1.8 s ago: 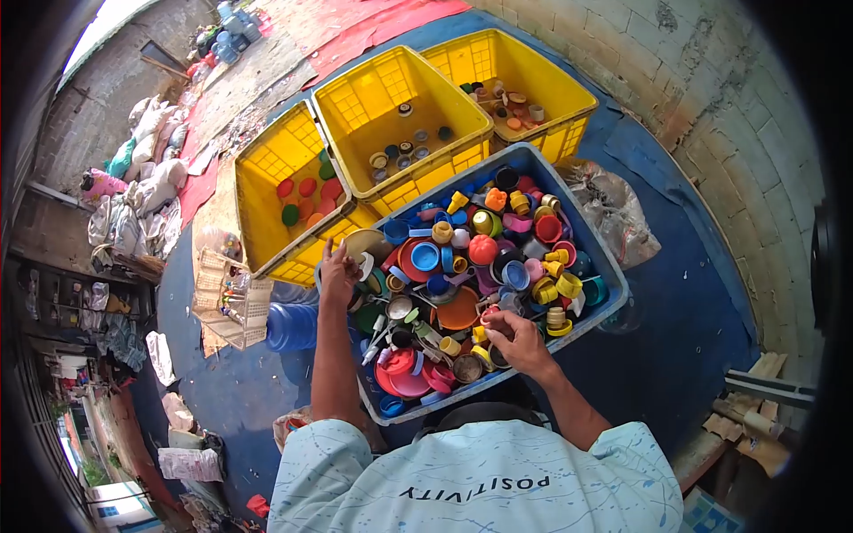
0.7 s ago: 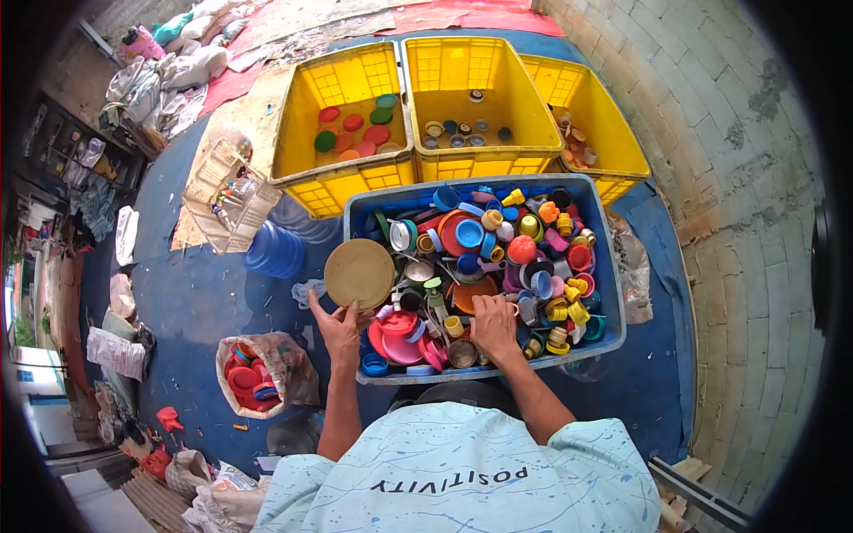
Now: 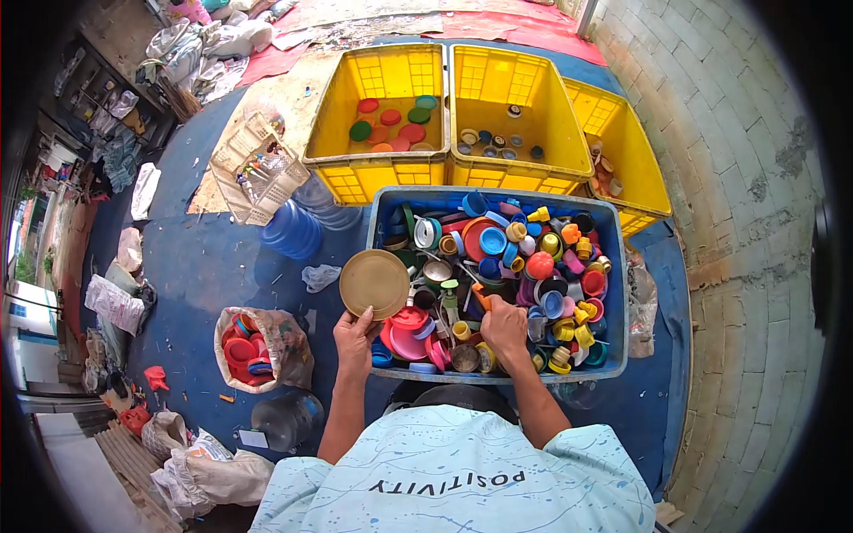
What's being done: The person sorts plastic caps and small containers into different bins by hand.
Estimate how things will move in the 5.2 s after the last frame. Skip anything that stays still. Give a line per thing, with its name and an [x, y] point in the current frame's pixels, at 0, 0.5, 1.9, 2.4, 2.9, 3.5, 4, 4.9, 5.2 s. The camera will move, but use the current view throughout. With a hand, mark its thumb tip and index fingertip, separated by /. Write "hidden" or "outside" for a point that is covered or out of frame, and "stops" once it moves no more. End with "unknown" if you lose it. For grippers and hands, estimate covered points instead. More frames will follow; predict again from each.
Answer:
large tan lid: [375, 284] [397, 286] [396, 125] stops
orange lid: [481, 296] [470, 291] [434, 135] [427, 114] stops
bright blue cap: [493, 241] [493, 241] [493, 241] [493, 241] [491, 242] [532, 269] [534, 329] [523, 263] [536, 157]
pale blue-grey cap: [489, 268] [489, 268] [489, 268] [489, 268] [489, 268] [489, 268] [497, 246] [489, 233] [515, 132]
left hand: [369, 309]/[368, 303] [407, 315]/[400, 305] [329, 130]/[334, 139] [336, 238]/[340, 241] [347, 263]/[348, 260] [458, 291]/[448, 275] [500, 266]/[502, 225] [489, 225]/[495, 224] [510, 121]/[506, 132]
right hand: [490, 313]/[493, 307] [502, 299]/[497, 293] [383, 136]/[389, 140] [395, 258]/[398, 255] [486, 254]/[497, 234] [552, 270]/[556, 264] [552, 336]/[555, 327] [545, 261]/[544, 258] [556, 160]/[554, 162]

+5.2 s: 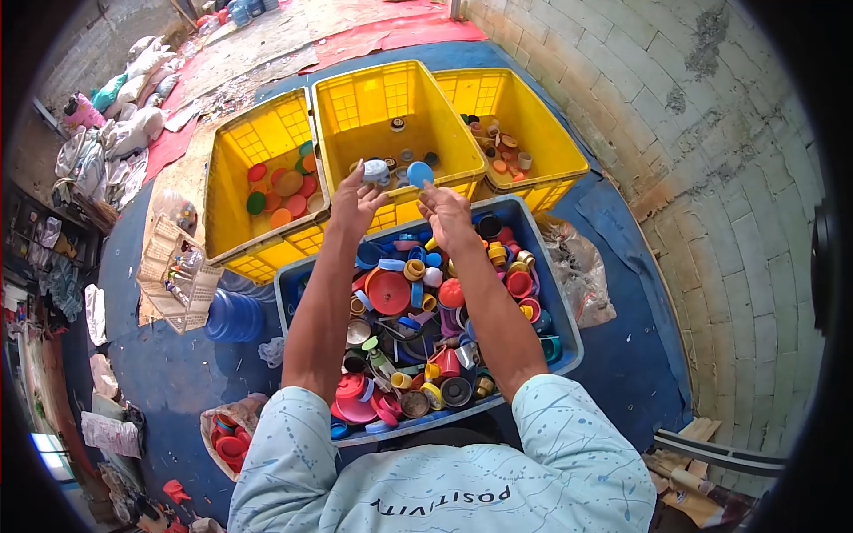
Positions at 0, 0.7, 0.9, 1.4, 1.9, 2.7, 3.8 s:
red-orange cup-shaped cap: [452, 293] [452, 293] [452, 293] [455, 292] [401, 343] [407, 393] [543, 347]
small gold cap: hidden hidden hidden hidden [462, 297] [481, 296] [585, 347]
left hand: [361, 166]/[367, 174] [441, 339]/[426, 322] [456, 321]/[435, 296] [470, 304]/[457, 273] [383, 345]/[400, 331] [393, 402]/[402, 386] [537, 353]/[541, 341]
right hand: [427, 184]/[427, 186] [505, 360]/[508, 347] [514, 344]/[516, 331] [522, 348]/[522, 339] [477, 317]/[481, 303] [470, 307]/[486, 280] [586, 357]/[581, 340]

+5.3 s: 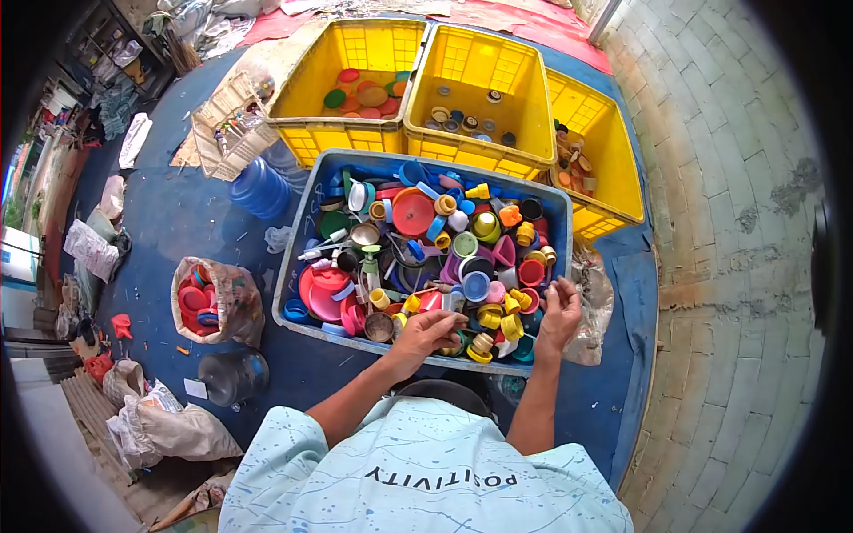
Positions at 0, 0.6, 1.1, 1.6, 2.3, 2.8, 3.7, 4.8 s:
smooth red lid: [413, 213] [413, 213] [410, 207] [441, 249] [468, 294] [471, 293] [338, 281] [344, 162]
deep orange lid: hidden hidden hidden [410, 212] [414, 213] [414, 225] [281, 294] [296, 160]
left hand: [450, 317]/[463, 318] [311, 275]/[320, 271] [319, 289]/[329, 287] [349, 261]/[353, 260] [404, 199]/[395, 186] [406, 220]/[400, 211] [256, 307]/[262, 304] [274, 159]/[279, 164]
right hand: [553, 288]/[559, 279] [406, 247]/[413, 226] [409, 226]/[414, 203] [458, 245]/[463, 239] [485, 302]/[489, 294] [492, 301]/[494, 292] [337, 296]/[334, 292] [332, 165]/[334, 167]

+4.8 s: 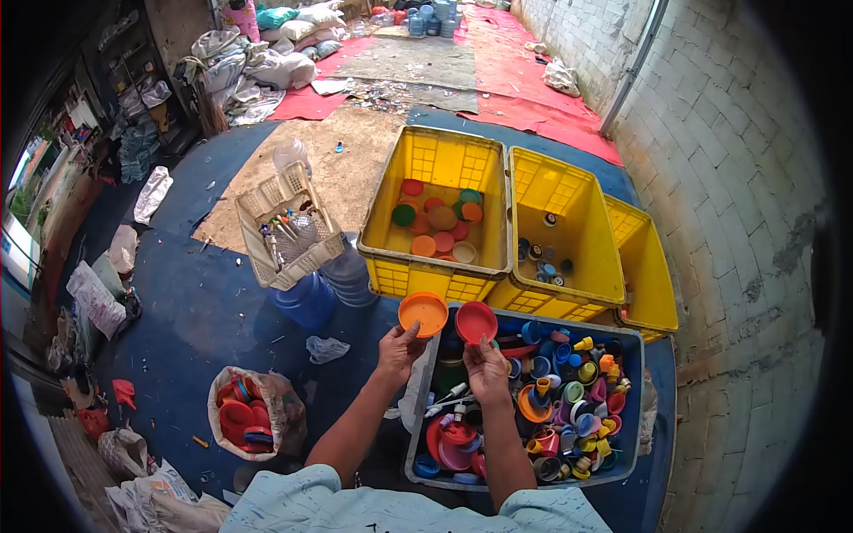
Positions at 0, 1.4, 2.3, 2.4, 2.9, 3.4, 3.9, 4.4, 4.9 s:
smooth red lid: [476, 322] [453, 230] stops
deep orange lid: [422, 314] [424, 242] stops
white pump dispenser: hidden [464, 392] [467, 424] [473, 433] [477, 435] [426, 423] [472, 407] [497, 405] [470, 397]
translucent pump dispenser: hidden hidden hidden hidden hidden [483, 432] [581, 404] [595, 436] [591, 430]
light green spray head: [507, 417] [507, 417] [507, 417] [507, 417] [507, 417] [507, 417] [507, 417] [507, 417] [490, 399]
left hand: [417, 323]/[413, 324] [458, 407]/[455, 395] [463, 438]/[461, 432] [471, 449]/[471, 446] [479, 449]/[475, 446] [428, 434]/[431, 439] [490, 437]/[477, 432] [511, 431]/[495, 426] [499, 413]/[491, 412]
right hand: [486, 338]/[483, 336] [564, 444]/[566, 436] [508, 441]/[504, 437] [501, 440]/[493, 439] [503, 436]/[500, 432] [492, 438]/[495, 439] [561, 438]/[554, 435] [559, 462]/[555, 459] [561, 461]/[557, 457]

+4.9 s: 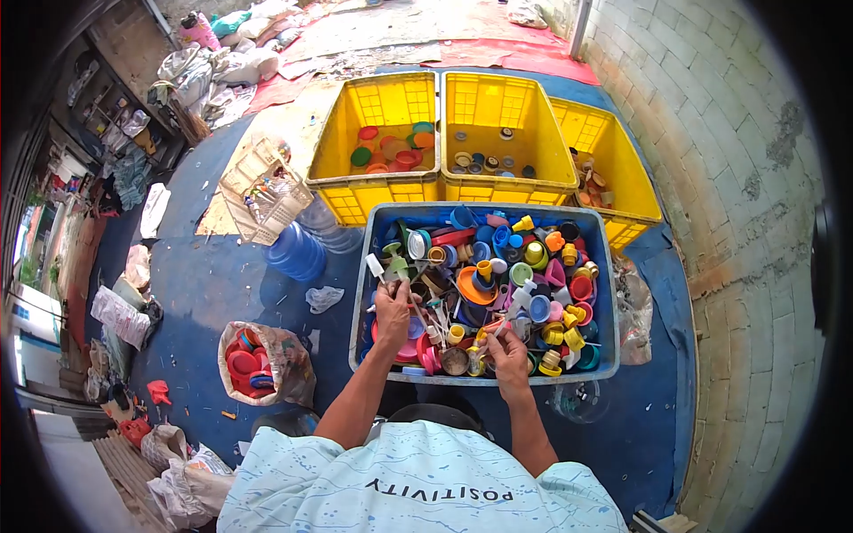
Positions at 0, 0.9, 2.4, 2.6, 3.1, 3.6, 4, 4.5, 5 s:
white pump dispenser: [375, 266] [220, 360] [241, 195] [236, 181] hidden hidden hidden hidden hidden
translucent pump dispenser: [521, 298] [238, 294] [249, 179] [245, 170] hidden hidden hidden hidden hidden
light green spray head: [396, 268] [232, 347] [249, 194] [243, 179] hidden hidden hidden hidden hidden
ridged red lid: [403, 321] [403, 321] [403, 321] [403, 321] [403, 321] [403, 321] [403, 321] [405, 317] [403, 304]
left hand: [408, 281]/[403, 283] [236, 369]/[234, 373] [245, 199]/[248, 198] [241, 184]/[245, 186] [253, 202]/[256, 206] [304, 212]/[309, 220] [355, 313]/[358, 302] [389, 322]/[393, 302] [389, 300]/[391, 297]
right hand: [490, 336]/[486, 332] [243, 339]/[245, 334] [243, 198]/[245, 202] [240, 190]/[249, 191] [272, 210]/[284, 209] [296, 288]/[311, 286] [355, 375]/[369, 374] [370, 329]/[388, 328] [405, 337]/[417, 327]

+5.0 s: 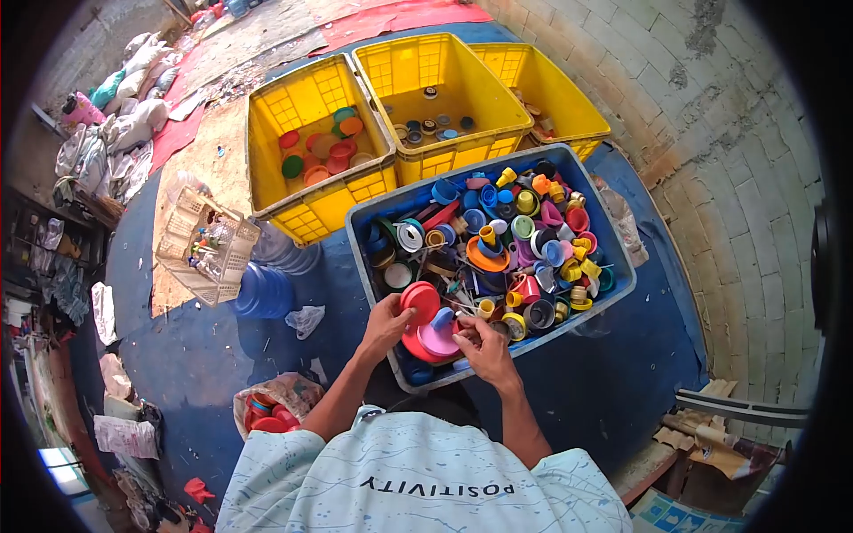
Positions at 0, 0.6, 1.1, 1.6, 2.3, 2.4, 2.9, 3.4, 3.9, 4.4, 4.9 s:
ridged red lid: [418, 302] [406, 327] [406, 323] [385, 313] [260, 298] [267, 290] [296, 203] [304, 199] [304, 199] hidden hidden
wide orange lid: [488, 253] [480, 253] [499, 259] [453, 292] [325, 292] [327, 280] [335, 193] [342, 167] stops
left hand: [416, 307]/[413, 303] [402, 341]/[404, 329] [400, 341]/[401, 332] [366, 339]/[375, 330] [213, 311]/[221, 306] [217, 300]/[225, 297] [250, 180]/[257, 184] [250, 212]/[258, 215] [250, 309]/[259, 310] [279, 320]/[287, 318] [405, 329]/[405, 324]
right hand: [458, 338]/[462, 322] [488, 278]/[491, 258] [519, 265]/[517, 264] [460, 321]/[459, 312] [276, 305]/[288, 298] [276, 289]/[287, 283] [293, 166]/[306, 167] [281, 195]/[292, 197] [267, 314]/[277, 308] [327, 341]/[334, 329] [528, 322]/[531, 313]

